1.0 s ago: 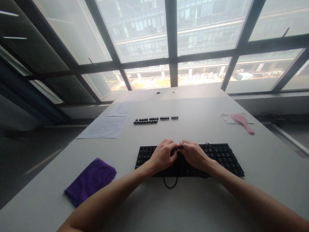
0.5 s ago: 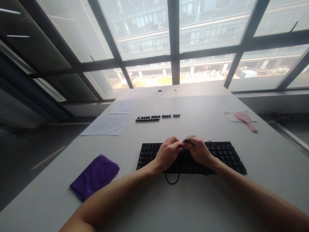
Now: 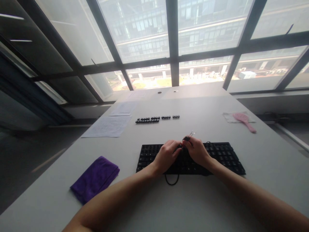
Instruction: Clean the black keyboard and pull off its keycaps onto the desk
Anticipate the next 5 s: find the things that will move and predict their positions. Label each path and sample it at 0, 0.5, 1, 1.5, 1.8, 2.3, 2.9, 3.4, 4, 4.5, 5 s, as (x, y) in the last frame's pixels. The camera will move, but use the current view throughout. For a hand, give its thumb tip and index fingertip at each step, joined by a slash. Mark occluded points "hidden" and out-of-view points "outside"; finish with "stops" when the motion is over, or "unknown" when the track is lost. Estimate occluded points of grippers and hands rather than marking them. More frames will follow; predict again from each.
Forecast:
wire keycap puller with black handle: (187, 138) (188, 136) (188, 137) (187, 137) (193, 133) (191, 136) (186, 145) (191, 141) (193, 136) stops
small black keycap: (181, 145) (165, 126) (161, 120) stops
small black keycap: hidden hidden hidden hidden hidden hidden hidden hidden (184, 145) (176, 135) (164, 119)
left hand: (181, 149)/(183, 146) (165, 128)/(167, 125) (161, 121)/(161, 120) (160, 121)/(161, 120) (161, 118)/(161, 117) (179, 146)/(181, 149) (183, 151)/(184, 150) (187, 150)/(186, 149) (184, 148)/(188, 143) (176, 136)/(178, 133) (163, 121)/(164, 120)
right hand: (184, 140)/(184, 145) (185, 139)/(183, 144) (184, 140)/(183, 145) (183, 141)/(183, 146) (188, 135)/(187, 139) (188, 138)/(189, 143) (184, 146)/(187, 152) (187, 144)/(188, 149) (189, 140)/(189, 145) stops

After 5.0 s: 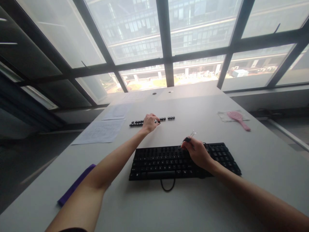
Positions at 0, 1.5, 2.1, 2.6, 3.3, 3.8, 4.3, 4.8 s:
small black keycap: hidden hidden hidden hidden hidden (186, 146) (160, 122) (160, 121)
left hand: (159, 123)/(160, 122) (157, 123)/(158, 120) (175, 145)/(179, 144) (185, 155)/(185, 153) (185, 150)/(186, 147) (185, 150)/(189, 147) (160, 122)/(160, 121) (160, 122)/(160, 121)
right hand: (184, 142)/(183, 147) (185, 142)/(185, 146) (185, 143)/(187, 149) (186, 148)/(187, 153) (188, 144)/(186, 147) (190, 140)/(189, 145) (188, 141)/(187, 146) (188, 142)/(187, 148)

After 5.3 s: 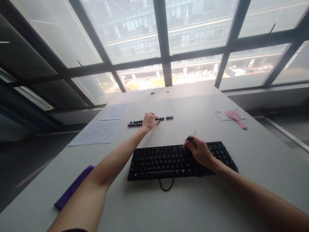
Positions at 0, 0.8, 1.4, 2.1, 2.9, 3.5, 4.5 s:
wire keycap puller with black handle: (190, 138) (190, 138) (199, 131) (206, 134) stops
wide black keycap: hidden hidden hidden (191, 151) (175, 131) (163, 120) (162, 122)
left hand: (158, 122)/(158, 120) (158, 123)/(158, 122) (181, 142)/(182, 143) (192, 152)/(194, 151) (176, 132)/(176, 131) (163, 121)/(164, 120) (162, 120)/(162, 120)
right hand: (186, 142)/(185, 147) (186, 142)/(186, 147) (194, 133)/(193, 135) (201, 135)/(199, 140) stops

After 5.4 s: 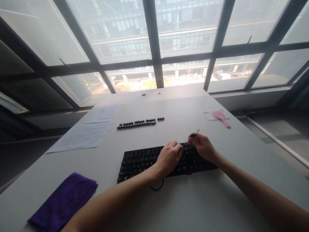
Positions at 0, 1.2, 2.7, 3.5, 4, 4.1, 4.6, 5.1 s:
wire keycap puller with black handle: (193, 135) (184, 143) (189, 139) (190, 136) stops
small black keycap: hidden hidden hidden (181, 143) (177, 140) (169, 129) (160, 121) (158, 121)
left hand: (181, 150)/(182, 153) (180, 150)/(181, 149) (184, 148)/(185, 146) (183, 148)/(186, 142) (177, 139)/(177, 138) (170, 130)/(170, 128) (160, 123)/(161, 122) (158, 122)/(159, 122)
right hand: (190, 138)/(190, 143) (183, 145)/(186, 151) (186, 142)/(186, 145) (187, 139)/(188, 144) stops

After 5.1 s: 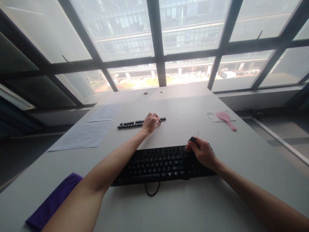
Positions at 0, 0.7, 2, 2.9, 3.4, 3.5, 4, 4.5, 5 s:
small black keycap: hidden hidden hidden hidden (188, 146) (188, 147) (192, 148) (169, 123) (162, 122)
left hand: (159, 123)/(160, 123) (159, 123)/(160, 124) (189, 153)/(187, 152) (190, 151)/(190, 152) (189, 150)/(190, 147) (188, 149)/(190, 146) (191, 152)/(195, 148) (170, 125)/(171, 120) (162, 123)/(164, 121)
right hand: (189, 142)/(188, 148) (190, 141)/(189, 147) (190, 147)/(191, 152) (191, 147)/(191, 152) (192, 143)/(192, 147) (192, 143)/(192, 146) (193, 141)/(195, 146) (192, 142)/(191, 146) (192, 143)/(190, 147)

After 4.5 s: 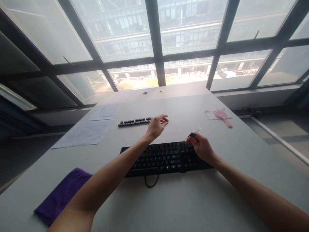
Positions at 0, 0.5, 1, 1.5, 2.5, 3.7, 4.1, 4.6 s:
wire keycap puller with black handle: (192, 135) (191, 135) (191, 135) (191, 135) (190, 139) (195, 134) (198, 132) (197, 133)
small black keycap: (167, 121) (161, 120) stops
small black keycap: hidden hidden hidden hidden hidden (188, 140) (191, 142) (179, 133)
left hand: (168, 123)/(169, 118) (161, 121)/(162, 120) (160, 120)/(160, 120) (160, 121)/(161, 120) (183, 145)/(187, 147) (190, 144)/(191, 141) (190, 145)/(195, 141) (181, 135)/(182, 131)
right hand: (189, 138)/(187, 142) (188, 139)/(187, 143) (188, 139)/(187, 143) (188, 139)/(187, 143) (189, 140)/(191, 146) (192, 137)/(192, 141) (195, 135)/(195, 140) (194, 134)/(192, 139)

